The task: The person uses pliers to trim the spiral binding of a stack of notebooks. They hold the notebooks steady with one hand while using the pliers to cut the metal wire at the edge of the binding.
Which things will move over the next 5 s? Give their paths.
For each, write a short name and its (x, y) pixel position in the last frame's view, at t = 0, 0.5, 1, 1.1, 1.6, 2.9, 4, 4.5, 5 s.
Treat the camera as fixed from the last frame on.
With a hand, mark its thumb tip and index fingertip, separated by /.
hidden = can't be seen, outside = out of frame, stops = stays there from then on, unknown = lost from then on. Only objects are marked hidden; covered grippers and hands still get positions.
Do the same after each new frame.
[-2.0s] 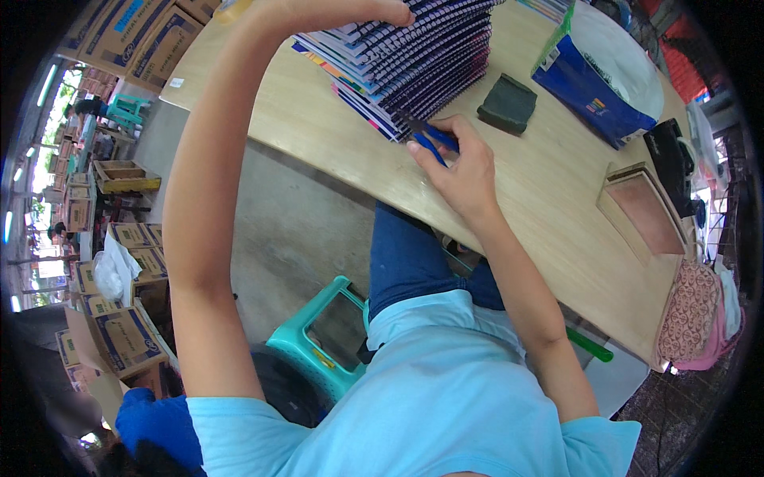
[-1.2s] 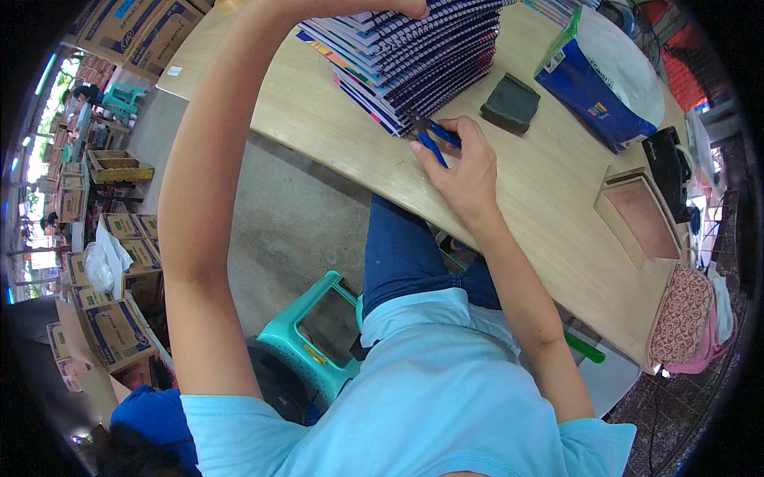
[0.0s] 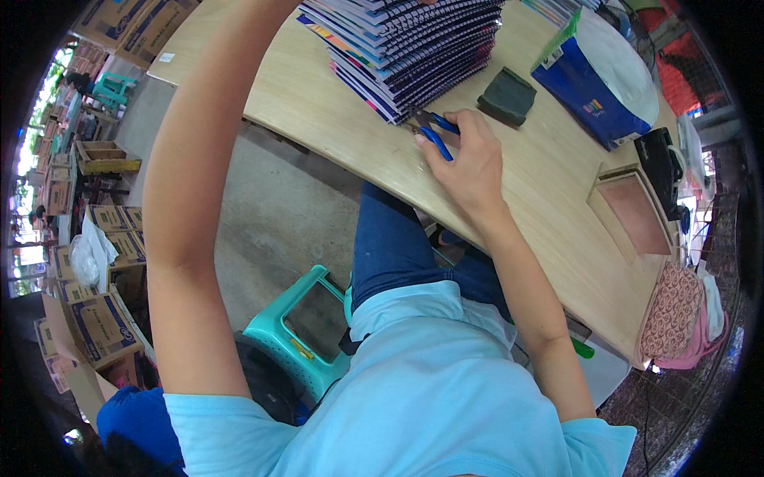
blue-handled cutting pliers: (431, 126) (429, 127) (423, 127) (432, 131) (427, 131) (417, 131) (420, 138) (503, 167) (517, 167)
stack of Glam Girl spiral notebooks: (408, 51) (408, 51) (408, 51) (408, 51) (408, 51) (408, 51) (408, 51) (408, 51) (425, 23)
left hand: outside outside outside outside outside outside outside outside (346, 63)/(372, 62)
right hand: (425, 137)/(447, 123) (425, 139)/(446, 130) (429, 135)/(449, 134) (430, 141)/(453, 130) (429, 138)/(450, 131) (425, 130)/(445, 126) (422, 148)/(442, 130) (492, 174)/(515, 159) (500, 49)/(460, 56)

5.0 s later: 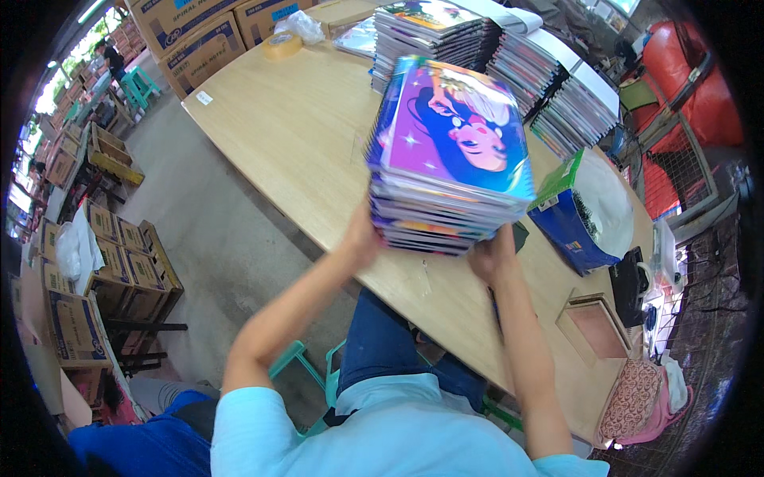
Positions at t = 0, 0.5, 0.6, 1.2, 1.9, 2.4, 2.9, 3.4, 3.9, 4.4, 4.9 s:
blue-handled cutting pliers: (502, 304) (513, 306) (513, 306) (513, 306) (513, 306) (501, 284) (434, 268) (408, 247) (407, 248) (405, 246) (412, 246)
stack of Glam Girl spiral notebooks: (449, 161) (434, 162) (426, 164) (424, 145) (391, 156) stops
left hand: (376, 187)/(395, 186) (317, 208)/(311, 192) (302, 164)/(324, 164) (318, 188)/(325, 170) (284, 106)/(291, 82) (393, 238)/(364, 219) (385, 245)/(362, 226) (378, 242)/(364, 226) stops
right hand: (505, 194)/(470, 191) (530, 173)/(495, 163) (521, 212)/(487, 199) (502, 137)/(478, 132) (466, 248)/(514, 206) (476, 299)/(502, 274) (418, 278)/(437, 258) (398, 260)/(421, 240) stops

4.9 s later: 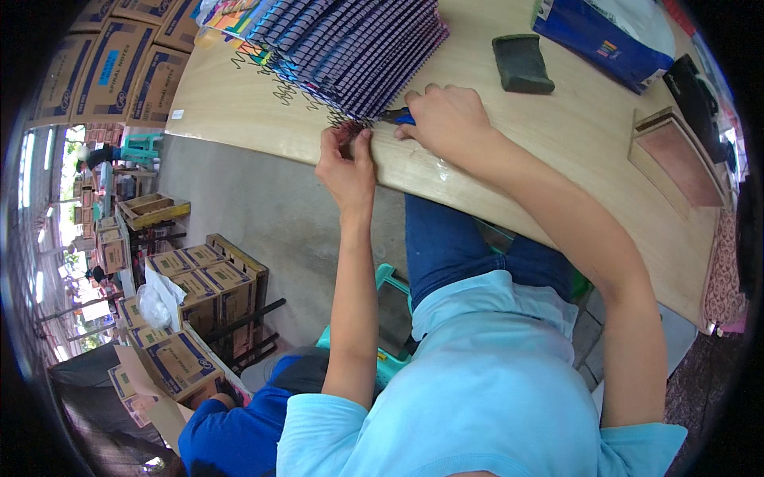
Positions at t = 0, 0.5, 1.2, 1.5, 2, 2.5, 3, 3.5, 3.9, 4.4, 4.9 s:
blue-handled cutting pliers: (400, 116) (396, 120) (389, 123) (398, 120) (396, 117) (390, 113) (380, 117) (388, 115) (380, 117) (378, 113) (376, 101)
bunch of black wire offcuts: (349, 130) (348, 130) (344, 129) (346, 131) (346, 130) (339, 127) (340, 126) (338, 129) (336, 124) (332, 123) (323, 121)
left hand: (365, 130)/(350, 129) (364, 131)/(352, 129) (355, 133)/(347, 127) (356, 133)/(346, 127) (355, 129)/(347, 124) (347, 128)/(337, 120) (344, 129)/(331, 117) (342, 131)/(331, 121) (340, 125)/(330, 116) (334, 121)/(325, 110) (332, 107)/(324, 101)
right hand: (400, 139)/(418, 110) (398, 141)/(417, 113) (391, 140)/(407, 107) (395, 140)/(413, 110) (392, 134)/(413, 106) (384, 133)/(406, 104) (376, 133)/(398, 101) (383, 132)/(406, 105) (379, 134)/(401, 108) (376, 128)/(398, 103) (375, 117)/(399, 85)

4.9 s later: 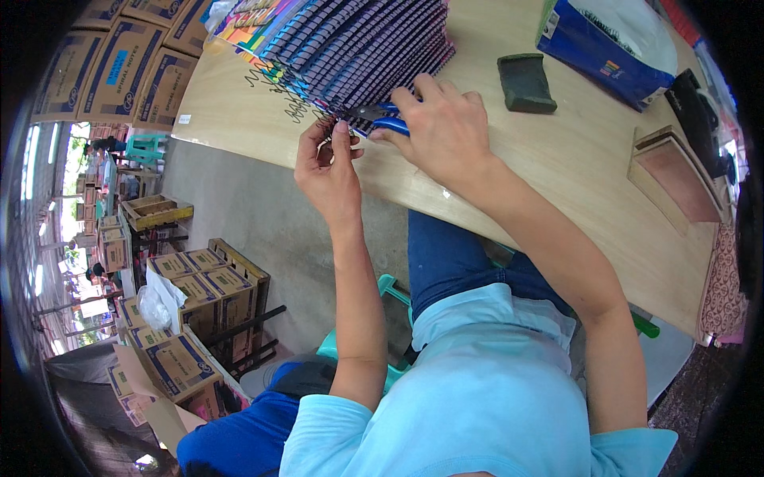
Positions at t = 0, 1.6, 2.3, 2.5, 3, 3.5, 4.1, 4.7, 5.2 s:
blue-handled cutting pliers: (383, 117) (376, 111) (431, 99) (629, 118) (449, 104) (384, 95) (374, 99) (362, 98) (369, 93)
bunch of black wire offcuts: (332, 136) (324, 135) (340, 147) outside hidden hidden hidden hidden hidden
left hand: (341, 123)/(333, 116) (334, 124)/(323, 113) (340, 138)/(336, 122) outside (361, 137)/(330, 131) (342, 108)/(312, 107) (326, 114)/(304, 106) (311, 113)/(297, 100) (306, 114)/(293, 99)
right hand: (382, 135)/(406, 102) (374, 131)/(398, 100) (424, 108)/(451, 92) (608, 99)/(595, 100) (448, 124)/(472, 92) (386, 114)/(408, 81) (377, 116)/(402, 81) (361, 115)/(387, 79) (366, 115)/(394, 78)

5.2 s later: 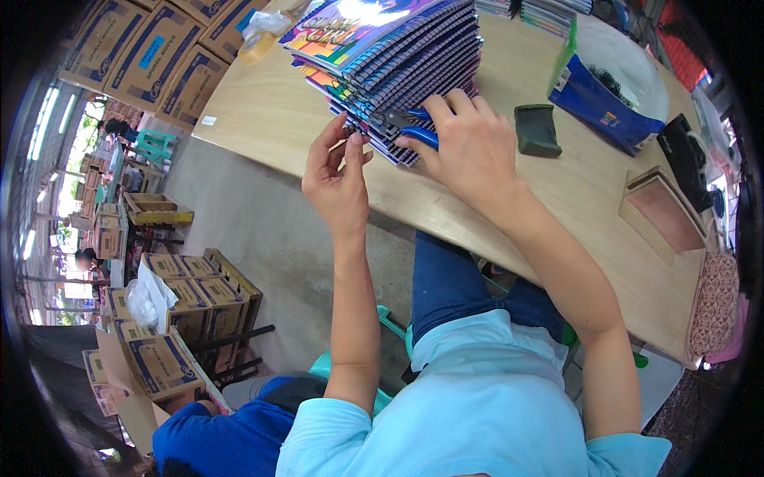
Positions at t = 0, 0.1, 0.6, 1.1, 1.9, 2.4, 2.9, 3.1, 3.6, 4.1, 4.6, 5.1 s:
blue-handled cutting pliers: (411, 124) (407, 125) (406, 125) (420, 117) (689, 162) (541, 136) (408, 104) (404, 102) (401, 99) (403, 92) (393, 90) (382, 89)
bunch of black wire offcuts: hidden hidden hidden hidden hidden hidden hidden (342, 108) (341, 99) (334, 97) stops
left hand: (355, 134)/(342, 118) (356, 133)/(343, 116) (362, 129)/(350, 115) (363, 118)/(356, 113) (623, 82)/(592, 17) (366, 81)/(303, 69) (355, 111)/(329, 96) (354, 106)/(330, 93) (351, 103)/(333, 93) (339, 101)/(324, 90) (331, 95)/(318, 82) (338, 99)/(325, 82)
right hand: (406, 143)/(432, 115) (406, 144)/(434, 113) (403, 147)/(431, 123) (411, 138)/(442, 113) (678, 143)/(678, 135) (518, 139)/(532, 120) (404, 125)/(432, 91) (400, 124)/(428, 93) (396, 119)/(427, 87) (396, 113)/(427, 84) (389, 114)/(421, 89) (383, 113)/(415, 83)

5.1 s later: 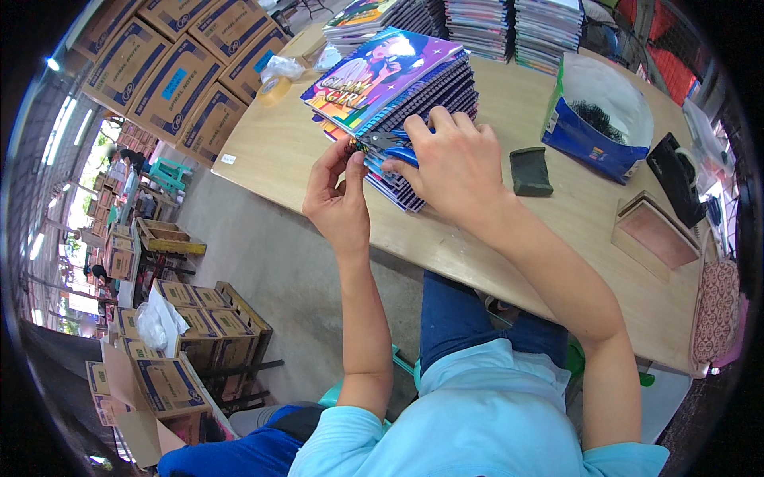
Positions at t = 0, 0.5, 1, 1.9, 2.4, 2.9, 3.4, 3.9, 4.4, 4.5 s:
blue-handled cutting pliers: (393, 145) (609, 170) (527, 176) (406, 163) (420, 184) (408, 172) (414, 176) (419, 184) (415, 191) (412, 191)
bunch of black wire offcuts: (353, 148) (490, 114) hidden hidden hidden hidden hidden hidden hidden hidden
left hand: (356, 154)/(345, 138) (488, 120)/(481, 101) (394, 55)/(398, 25) (399, 127)/(405, 77) (392, 136)/(409, 76) stops
right hand: (394, 166)/(420, 140) (620, 167)/(589, 136) (523, 203)/(536, 159) (404, 176)/(412, 155) (407, 172)/(407, 179) (403, 183)/(411, 166) (409, 188)/(422, 167) (421, 197)/(432, 171) (418, 202)/(428, 177) (414, 205)/(425, 180)

